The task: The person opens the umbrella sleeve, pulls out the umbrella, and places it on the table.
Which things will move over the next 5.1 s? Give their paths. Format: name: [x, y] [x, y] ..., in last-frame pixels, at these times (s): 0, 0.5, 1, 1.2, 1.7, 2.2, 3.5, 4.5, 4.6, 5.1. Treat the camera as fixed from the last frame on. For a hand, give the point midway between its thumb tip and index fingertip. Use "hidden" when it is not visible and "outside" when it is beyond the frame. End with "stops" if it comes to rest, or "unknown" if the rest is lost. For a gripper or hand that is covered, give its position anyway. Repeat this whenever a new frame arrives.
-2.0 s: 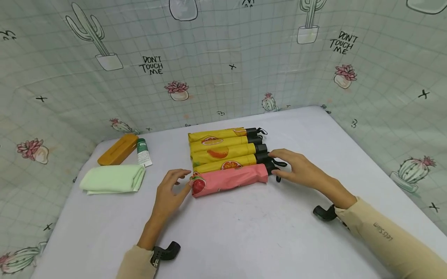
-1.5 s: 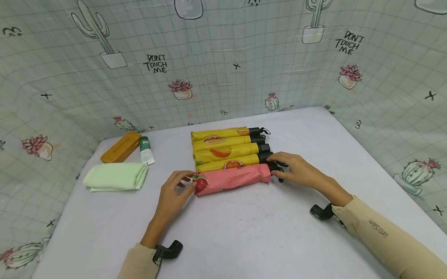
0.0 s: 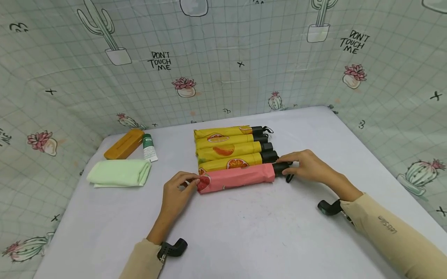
pink and black folded umbrella: [279, 168] [282, 168] [285, 167] [287, 167] [290, 167] [294, 167] [303, 167] [312, 166] [313, 165] [317, 165]
right hand: [280, 167] [288, 167] [295, 166] [298, 165] [306, 163] [312, 163] [331, 161] [343, 158] [344, 158] [349, 157]

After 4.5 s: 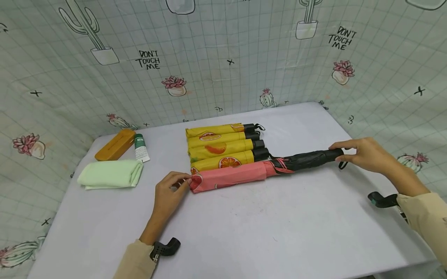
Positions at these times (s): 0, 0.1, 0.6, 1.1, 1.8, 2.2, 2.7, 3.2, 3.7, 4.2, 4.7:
left hand: [193, 177] [193, 178] [192, 177] [193, 176] [193, 165] [195, 168] stops
right hand: [332, 154] [333, 154] [338, 153] [343, 157] [293, 140] [269, 147] [262, 153] [261, 154] [265, 151] [272, 149] [277, 148]

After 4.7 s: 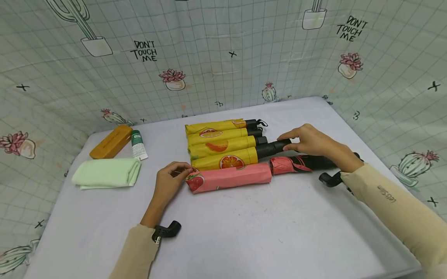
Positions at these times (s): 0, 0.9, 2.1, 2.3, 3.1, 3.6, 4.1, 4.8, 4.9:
black folded umbrella with yellow tip: [272, 148] [279, 147] [285, 146] [287, 146] [295, 146] [303, 146] [310, 146] [313, 148] [314, 148]
right hand: [281, 145] [294, 143] [308, 139] [312, 138] [323, 137] [333, 137] [340, 138] [343, 143] [341, 145]

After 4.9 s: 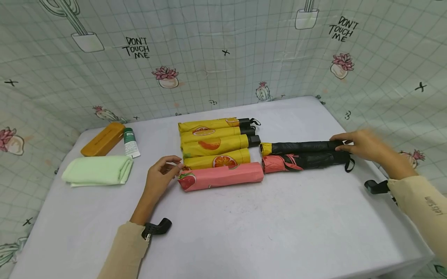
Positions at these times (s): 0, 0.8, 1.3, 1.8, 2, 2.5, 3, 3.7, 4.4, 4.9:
black folded umbrella with yellow tip: [302, 146] [290, 142] stops
black and yellow folded umbrella: [254, 140] [254, 140] [253, 140] [255, 143] [254, 141] [254, 140] [254, 138] [260, 137] [262, 136] [265, 135]
left hand: [183, 162] [186, 146] [186, 148] [187, 147] [188, 149] stops
right hand: [332, 145] [284, 132] [256, 138] [254, 142] [253, 141] [251, 140] [253, 138] [265, 135] [269, 134] [276, 131]

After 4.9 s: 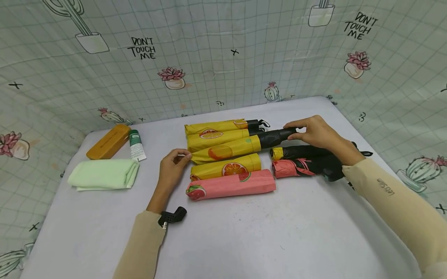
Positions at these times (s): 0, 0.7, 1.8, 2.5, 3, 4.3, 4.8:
black and yellow folded umbrella: [275, 137] [277, 136] [290, 135] [295, 134] [307, 131] [316, 136] [313, 131]
left hand: [193, 154] [193, 154] [193, 154] [193, 155] [193, 154] [193, 154] [187, 145]
right hand: [287, 134] [291, 131] [310, 126] [316, 125] [330, 122] [344, 132] [336, 123]

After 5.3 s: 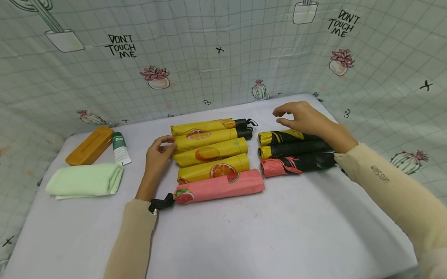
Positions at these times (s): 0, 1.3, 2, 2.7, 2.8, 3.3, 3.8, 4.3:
black folded umbrella: [244, 133] [245, 135] [246, 130] [247, 129] [247, 128] [252, 126] stops
right hand: [277, 119] [244, 137] [245, 130] [250, 128] [251, 127] [260, 125] [264, 124] [267, 123]

